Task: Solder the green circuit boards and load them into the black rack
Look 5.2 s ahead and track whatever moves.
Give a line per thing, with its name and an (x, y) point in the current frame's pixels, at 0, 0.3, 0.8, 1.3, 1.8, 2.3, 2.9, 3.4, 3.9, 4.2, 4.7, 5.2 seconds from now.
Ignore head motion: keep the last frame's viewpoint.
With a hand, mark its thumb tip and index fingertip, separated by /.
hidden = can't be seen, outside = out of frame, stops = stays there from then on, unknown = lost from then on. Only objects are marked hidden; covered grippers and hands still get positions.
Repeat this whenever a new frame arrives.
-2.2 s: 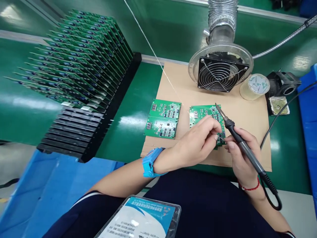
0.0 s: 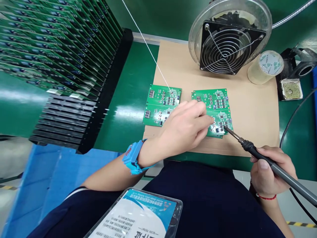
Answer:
soldering iron: (267, 162) (267, 162) (268, 166) (269, 165) (269, 163) (268, 166) (278, 158) (278, 150) (269, 130) (250, 127) (283, 96) (271, 105)
solder wire: (153, 57) (159, 59) (161, 61) (166, 64) (137, 65) (136, 68) (138, 54) (93, 61) (134, 20) (160, 25) (134, 19) (136, 34)
green circuit board: (212, 112) (212, 112) (212, 112) (212, 112) (212, 112) (211, 112) (212, 110) (159, 105) stops
left hand: (206, 120)/(205, 127) (209, 121)/(208, 129) (213, 123)/(209, 131) (214, 121)/(210, 128) (193, 98)/(195, 93) (197, 98)/(196, 91) (198, 95)/(197, 92) (148, 78)/(149, 82) (189, 107)/(192, 111) (225, 123)/(224, 129) (200, 97)/(207, 100) (189, 88)/(196, 93)
right hand: (256, 159)/(258, 150) (256, 159)/(257, 151) (260, 164)/(261, 155) (261, 163)/(262, 154) (263, 162)/(266, 153) (258, 164)/(262, 155) (277, 162)/(280, 153) (277, 156)/(284, 148) (258, 129)/(261, 116) (232, 127)/(237, 112) (270, 93)/(265, 88) (260, 101)/(258, 101)

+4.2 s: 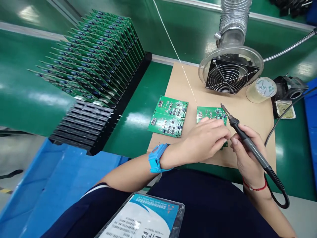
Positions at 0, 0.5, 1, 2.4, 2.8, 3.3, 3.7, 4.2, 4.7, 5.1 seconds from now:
soldering iron: (247, 141) (274, 116) (266, 122) stops
solder wire: (179, 59) (160, 55) (160, 63) (162, 73) (164, 72) (167, 73) (166, 74) (166, 74) (170, 74) (168, 72)
left hand: (225, 136)/(224, 141) (205, 111)/(210, 114) (196, 104)/(201, 107) (201, 106)/(205, 107) (197, 108)/(203, 110) (202, 109)/(207, 111) (203, 108)/(207, 110) (203, 108)/(207, 110) (208, 110)/(210, 113) (205, 111)/(210, 113)
right hand: (231, 139)/(236, 126) (263, 113)/(260, 108) (256, 119)/(255, 118) (254, 122)/(255, 119) stops

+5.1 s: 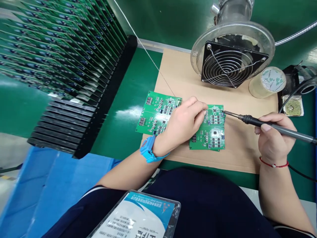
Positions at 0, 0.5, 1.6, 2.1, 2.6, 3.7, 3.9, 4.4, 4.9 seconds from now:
soldering iron: (269, 126) (277, 131) (271, 144) (270, 144) (265, 147) (252, 152) (252, 153) (250, 152) (252, 155)
solder wire: (153, 61) (140, 60) (155, 69) (162, 68) (150, 63) (167, 63) (169, 64) (158, 63) (165, 62)
left hand: (201, 110)/(206, 112) (195, 123)/(201, 129) (205, 129)/(207, 134) (207, 128)/(210, 132) (195, 106)/(206, 107) (204, 111)/(205, 116) (204, 113)/(205, 118) (203, 111)/(206, 116) (205, 114)/(205, 119)
right hand: (259, 124)/(261, 120) (277, 129)/(273, 125) (267, 143)/(267, 140) (267, 143)/(267, 140) (248, 144)/(255, 135) (236, 148)/(244, 142) (237, 149)/(244, 143) (234, 148)/(241, 141) (238, 150)/(244, 145)

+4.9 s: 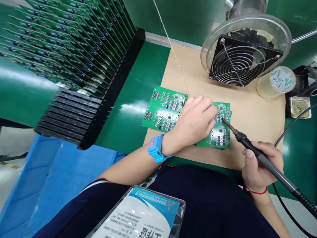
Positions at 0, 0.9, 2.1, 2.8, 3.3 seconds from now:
soldering iron: (259, 155) (260, 156) (265, 156) (269, 172) (262, 175)
solder wire: (175, 56) (174, 57) (158, 59) (156, 64) (176, 60)
left hand: (212, 111)/(211, 116) (214, 118)/(215, 121) (215, 134)/(213, 139) (202, 131)/(212, 139) (214, 130)/(220, 132)
right hand: (243, 149)/(251, 144) (245, 151)/(252, 146) (249, 151)/(258, 146) (258, 168)/(265, 163) (247, 169)/(254, 165)

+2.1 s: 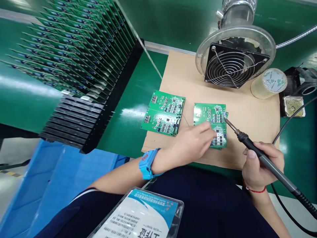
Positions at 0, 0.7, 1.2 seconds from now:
soldering iron: (260, 154) (265, 169) (258, 173)
solder wire: (155, 66) (153, 71) (171, 66)
left hand: (211, 134)/(210, 139) (199, 131)/(208, 139) (210, 130)/(217, 132)
right hand: (245, 150)/(253, 145) (253, 166)/(260, 161) (244, 168)/(250, 163)

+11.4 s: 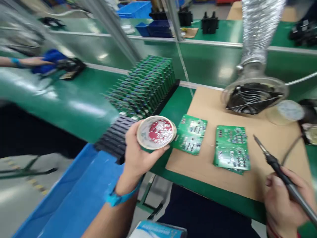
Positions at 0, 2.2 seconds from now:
round tape-roll container with solder scraps: (157, 133) (52, 116)
left hand: (172, 145)/(146, 121) (60, 120)/(59, 121)

